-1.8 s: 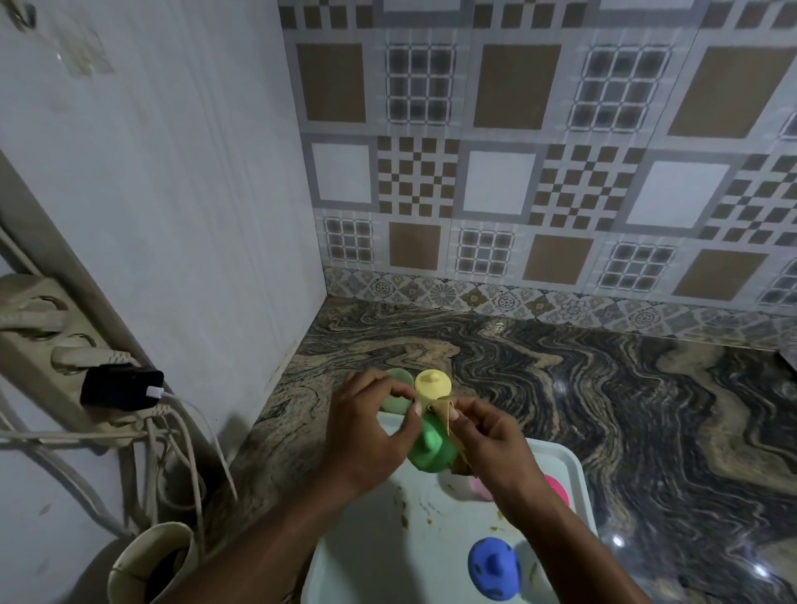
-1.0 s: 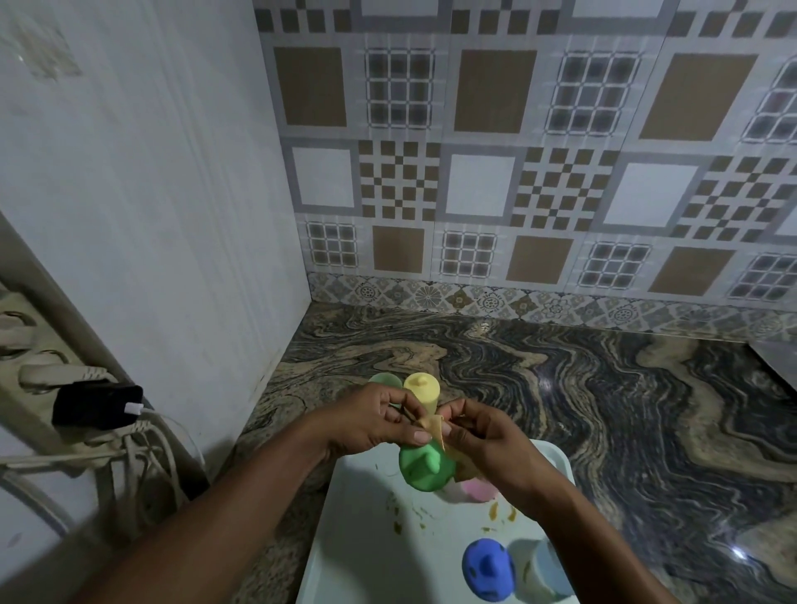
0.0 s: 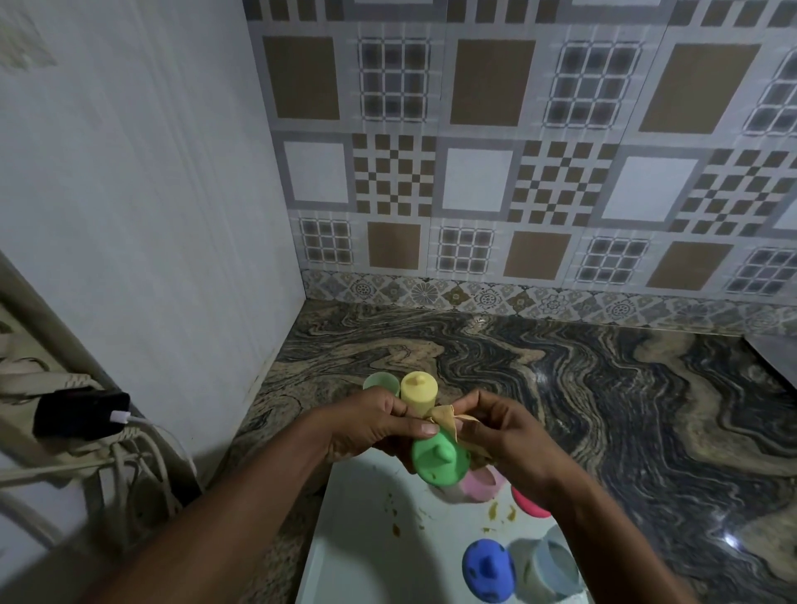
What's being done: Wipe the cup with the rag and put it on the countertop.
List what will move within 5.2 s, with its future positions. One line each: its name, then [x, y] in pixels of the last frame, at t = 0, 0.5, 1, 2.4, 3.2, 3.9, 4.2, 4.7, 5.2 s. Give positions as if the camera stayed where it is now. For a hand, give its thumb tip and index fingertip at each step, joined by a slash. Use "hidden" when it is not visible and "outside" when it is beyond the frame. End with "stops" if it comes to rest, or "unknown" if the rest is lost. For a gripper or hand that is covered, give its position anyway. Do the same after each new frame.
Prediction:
green plastic lid: [441, 458] [450, 412] [454, 411] [457, 373] [443, 353] [419, 357] [382, 379] [382, 385] [390, 385]
yellow rag: [448, 420] [475, 405] [473, 388] [475, 353] [471, 353] [471, 361] [467, 369] [458, 379] [453, 385]
left hand: [436, 432]/[433, 436] [442, 387]/[446, 398] [476, 350]/[462, 393] [445, 315]/[457, 352] [401, 327]/[421, 346] [422, 353]/[412, 353] [386, 375]/[376, 372] [386, 384]/[377, 379] [397, 377]/[380, 375]
right hand: [447, 422]/[446, 418] [474, 399]/[464, 397] [473, 385]/[469, 390] [481, 356]/[478, 361] [471, 357]/[470, 358] [487, 355]/[478, 358] [481, 360]/[470, 362] [469, 372]/[461, 371] [465, 377]/[455, 377]

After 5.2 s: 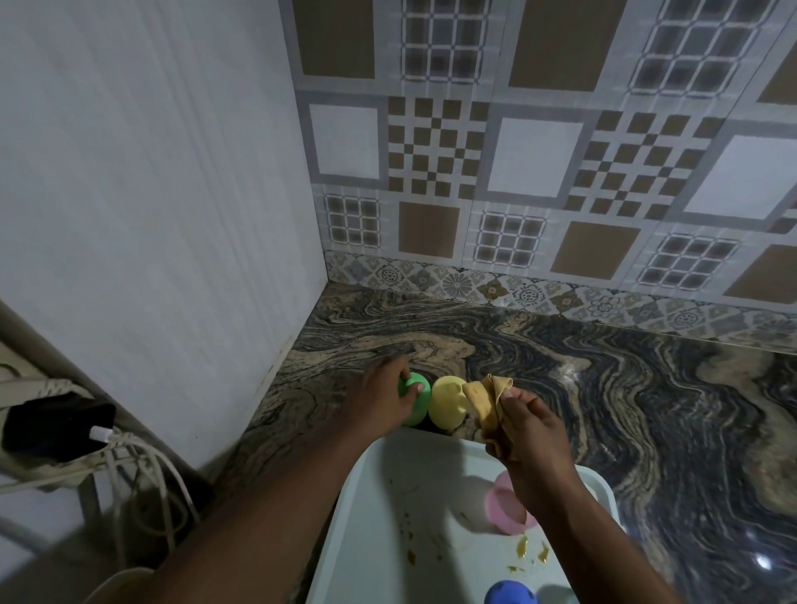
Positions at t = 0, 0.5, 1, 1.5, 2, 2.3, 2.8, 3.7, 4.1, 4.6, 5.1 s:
yellow rag: [487, 402] [499, 414] [598, 443] [634, 448] [578, 416] [573, 493] [569, 503] [570, 468] [598, 401] [590, 398] [599, 377]
pink plastic cup: [507, 506] [507, 506] [519, 501] [533, 463] [551, 460] [572, 446] [564, 446] [577, 407] [557, 409] [563, 422] [575, 417]
left hand: [422, 383]/[404, 381] [425, 380]/[407, 378] [538, 514]/[524, 477] [543, 455]/[530, 457] [578, 437]/[581, 435] [583, 415]/[576, 413] [571, 407]/[579, 412] [565, 400]/[577, 389] [581, 429]/[542, 349] [590, 459]/[570, 366] [581, 443]/[572, 372]
right hand: [502, 395]/[490, 392] [509, 384]/[486, 386] [614, 424]/[594, 420] [628, 470]/[624, 440] [588, 417]/[546, 412] [599, 420]/[559, 421] [573, 424]/[527, 424] [593, 424]/[541, 412] [613, 395]/[571, 379] [591, 399]/[560, 399] [608, 391]/[574, 386]

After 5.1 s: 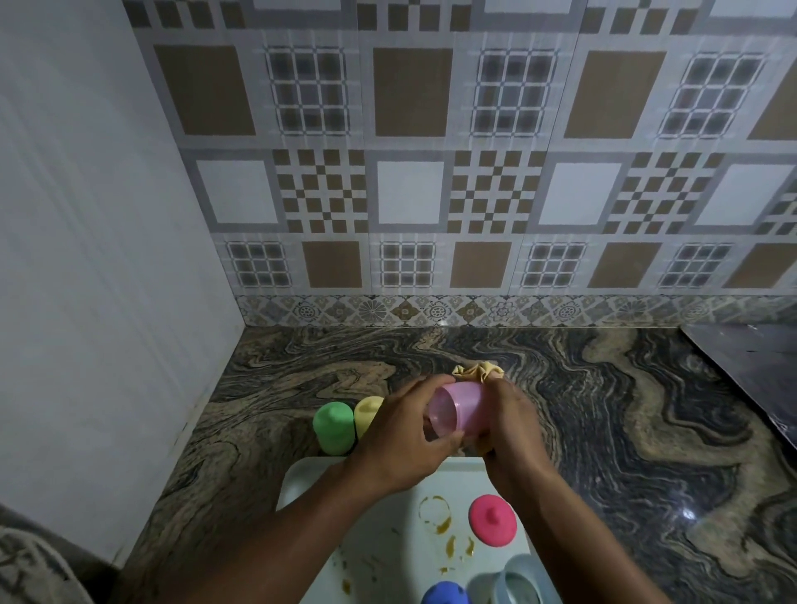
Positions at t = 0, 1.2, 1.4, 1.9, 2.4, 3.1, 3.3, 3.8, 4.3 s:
yellow rag: [479, 372] [466, 370] [463, 369] [491, 417] [492, 434] [550, 466] [546, 470] [518, 442] [533, 431]
pink plastic cup: [457, 410] [442, 414] [439, 413] [424, 409] [430, 423] [432, 413] stops
bright pink lid: [492, 519] [492, 519] [492, 519] [492, 519] [492, 519] [506, 520] [500, 521] [489, 449] [460, 415]
left hand: [468, 433]/[456, 371] [438, 431]/[448, 372] [445, 433]/[438, 373] [430, 428]/[432, 382] [433, 442]/[435, 407] [496, 516]/[503, 500] [494, 520]/[504, 499] [485, 445]/[485, 437] [457, 416]/[452, 411]
right hand: [488, 382]/[462, 384] [470, 374]/[453, 387] [466, 376]/[446, 385] [504, 381]/[484, 393] [495, 430]/[486, 434] [556, 473]/[544, 471] [551, 477]/[540, 475] [525, 463]/[504, 438] [528, 435]/[515, 430]

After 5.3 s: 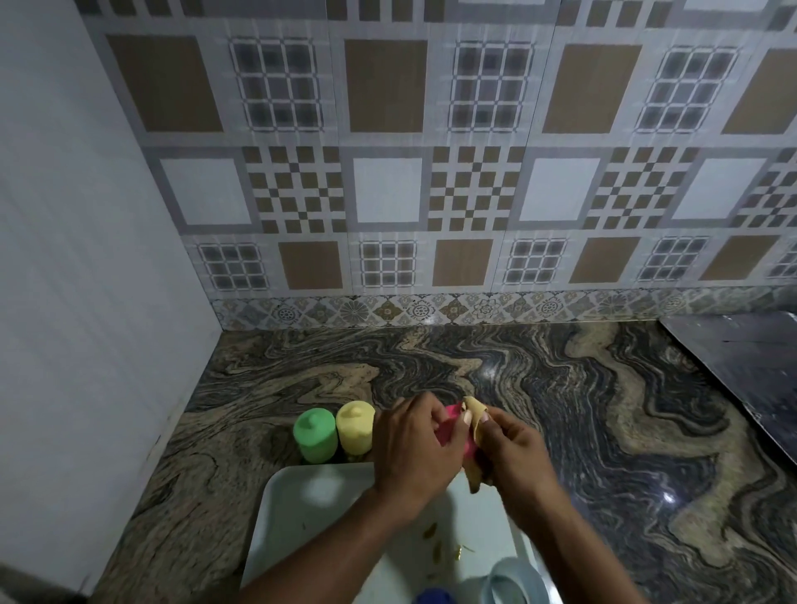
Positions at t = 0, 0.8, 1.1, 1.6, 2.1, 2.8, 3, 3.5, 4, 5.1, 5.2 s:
yellow rag: [474, 430] [482, 421] [479, 423] [482, 415] [455, 412] [454, 393] [444, 385] [440, 382] [438, 379] [432, 386] [446, 380]
bright pink lid: [453, 426] [473, 449] [473, 453] [464, 427] [437, 421] [441, 415] [426, 397] [419, 391] [418, 394] [407, 397] [424, 390]
left hand: [465, 414]/[443, 426] [468, 426]/[452, 437] [469, 433]/[466, 443] [455, 394]/[460, 414] [399, 370]/[419, 407] [426, 359]/[438, 398] [377, 355]/[403, 384] [364, 370]/[398, 391] [362, 372]/[395, 390] [367, 352]/[382, 376] [415, 367]/[411, 371]
right hand: [482, 417]/[462, 413] [480, 419]/[468, 422] [481, 424]/[465, 423] [480, 414]/[469, 416] [457, 417]/[449, 415] [461, 391]/[455, 393] [448, 387]/[442, 387] [442, 384]/[436, 381] [442, 384]/[434, 382] [438, 386]/[431, 385] [449, 375]/[442, 374]

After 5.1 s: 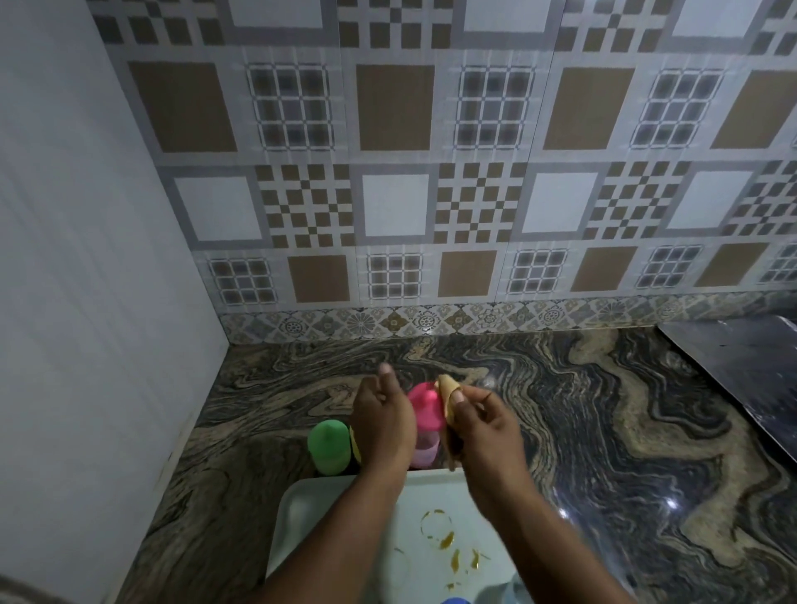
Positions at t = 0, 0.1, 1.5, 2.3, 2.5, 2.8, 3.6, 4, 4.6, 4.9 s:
yellow rag: [448, 395] [462, 389] [479, 443] [573, 484] [583, 508] [593, 495] [524, 515] [515, 511] [506, 487] [506, 394]
bright pink lid: [426, 406] [443, 400] [431, 430] [444, 451] stops
pale blue plastic cup: [517, 593] [517, 593] [517, 593] [517, 593] outside [541, 561] [519, 469] [510, 470] [495, 437] [492, 424]
left hand: [384, 363]/[399, 386] [432, 377]/[428, 381] [430, 423]/[422, 417] [546, 578]/[529, 551] outside [554, 569]/[536, 555] [518, 441]/[527, 445] [516, 445]/[525, 449] [484, 421]/[498, 420] [498, 421]/[499, 410]
right hand: [455, 395]/[447, 394] [465, 384]/[458, 383] [492, 427]/[480, 423] [585, 467]/[578, 482] [595, 496]/[586, 494] [610, 494]/[595, 465] [531, 447]/[488, 449] [525, 438]/[491, 441] [507, 427]/[471, 433] [523, 404]/[490, 404]

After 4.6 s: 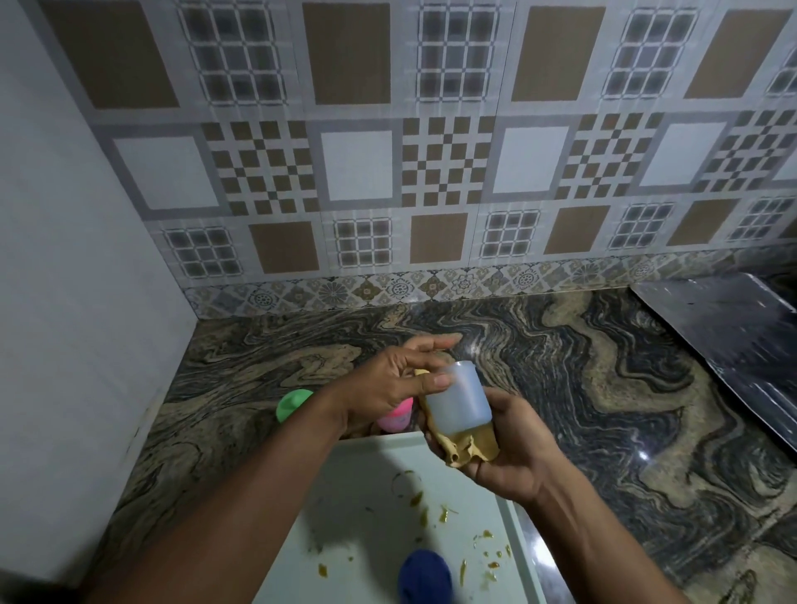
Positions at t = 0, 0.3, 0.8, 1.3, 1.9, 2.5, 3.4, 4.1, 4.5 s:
yellow rag: [467, 445] [468, 355] [457, 426] [471, 398] [475, 351] [477, 355] [474, 368] [509, 401] [495, 427]
pale blue plastic cup: [457, 397] [454, 385] [452, 386] [455, 355] [457, 380] [458, 387] [459, 403] [448, 375] [450, 399]
left hand: [445, 381]/[459, 380] [459, 381]/[461, 370] [453, 375]/[460, 370] [463, 363]/[460, 358] [463, 393]/[446, 348] [470, 412]/[455, 346] [453, 431]/[467, 378] [455, 396]/[453, 338] [448, 415]/[458, 377]
right hand: [469, 387]/[434, 395] [485, 363]/[453, 365] [479, 368]/[447, 375] [484, 361]/[462, 358] [485, 359]/[462, 353] [484, 364]/[462, 356] [478, 382]/[459, 377] [505, 386]/[502, 381] [500, 407]/[493, 411]

